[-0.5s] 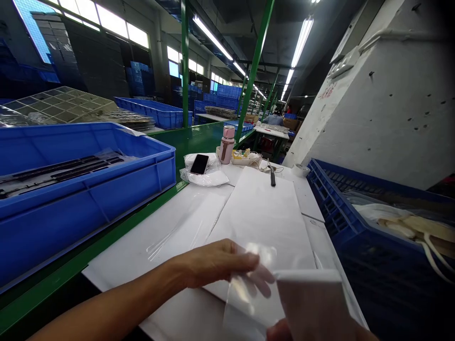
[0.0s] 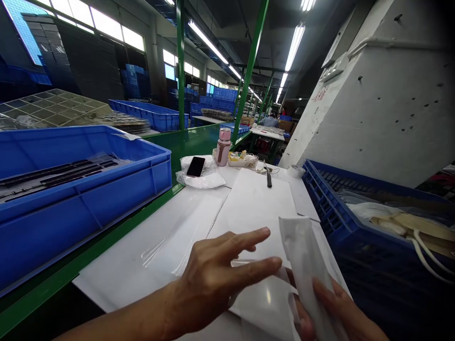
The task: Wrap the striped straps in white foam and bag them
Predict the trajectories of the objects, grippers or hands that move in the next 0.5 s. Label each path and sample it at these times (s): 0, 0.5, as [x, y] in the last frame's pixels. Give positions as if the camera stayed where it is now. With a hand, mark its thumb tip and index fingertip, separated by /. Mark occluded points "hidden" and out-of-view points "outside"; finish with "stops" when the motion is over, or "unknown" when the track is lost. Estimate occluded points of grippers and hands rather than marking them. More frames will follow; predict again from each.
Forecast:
left hand: [251, 269]/[281, 267] [241, 305]/[257, 298]

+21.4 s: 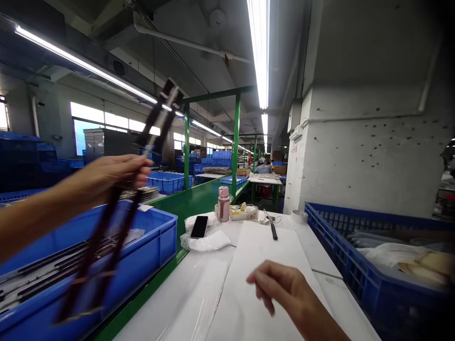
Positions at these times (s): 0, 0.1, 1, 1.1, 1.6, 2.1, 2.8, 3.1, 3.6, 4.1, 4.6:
dark red striped strap assembly: hidden [194, 213] [250, 237] [249, 240] [240, 220] [238, 220] [231, 226] [231, 231] [238, 237] [244, 236] [248, 240]
right hand: [257, 272]/[250, 289] [258, 248]/[247, 256] [251, 253]/[259, 272] [250, 250]/[256, 267] [235, 230]/[251, 242] [233, 228]/[246, 230] [221, 241]/[243, 245] [221, 246]/[242, 250] [224, 253]/[246, 257] [237, 261]/[245, 260] [233, 264]/[257, 265]

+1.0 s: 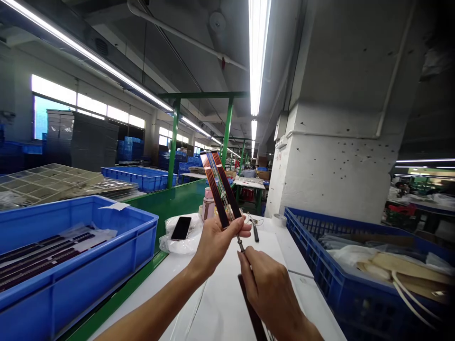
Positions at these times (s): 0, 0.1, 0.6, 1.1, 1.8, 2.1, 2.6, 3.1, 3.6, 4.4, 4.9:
dark red striped strap assembly: [239, 241] [238, 243] [232, 222] [229, 222] [222, 228] [222, 234] [228, 240] [235, 239] [238, 243] [246, 249] [244, 254]
left hand: [247, 219]/[247, 220] [247, 217]/[249, 217] [244, 189]/[247, 191] [245, 193]/[246, 197] [232, 207]/[235, 199] [230, 209]/[234, 203] [238, 215]/[241, 208] [245, 218]/[243, 216] [250, 220]/[245, 219] [261, 227]/[253, 213] [260, 229]/[256, 219]
right hand: [239, 257]/[246, 275] [238, 253]/[243, 271] [227, 233]/[241, 246] [224, 230]/[236, 233] [211, 244]/[232, 249] [211, 249]/[231, 254] [213, 257]/[234, 261] [227, 265]/[234, 264] [223, 269]/[245, 269] [232, 276]/[255, 276] [237, 281]/[251, 284]

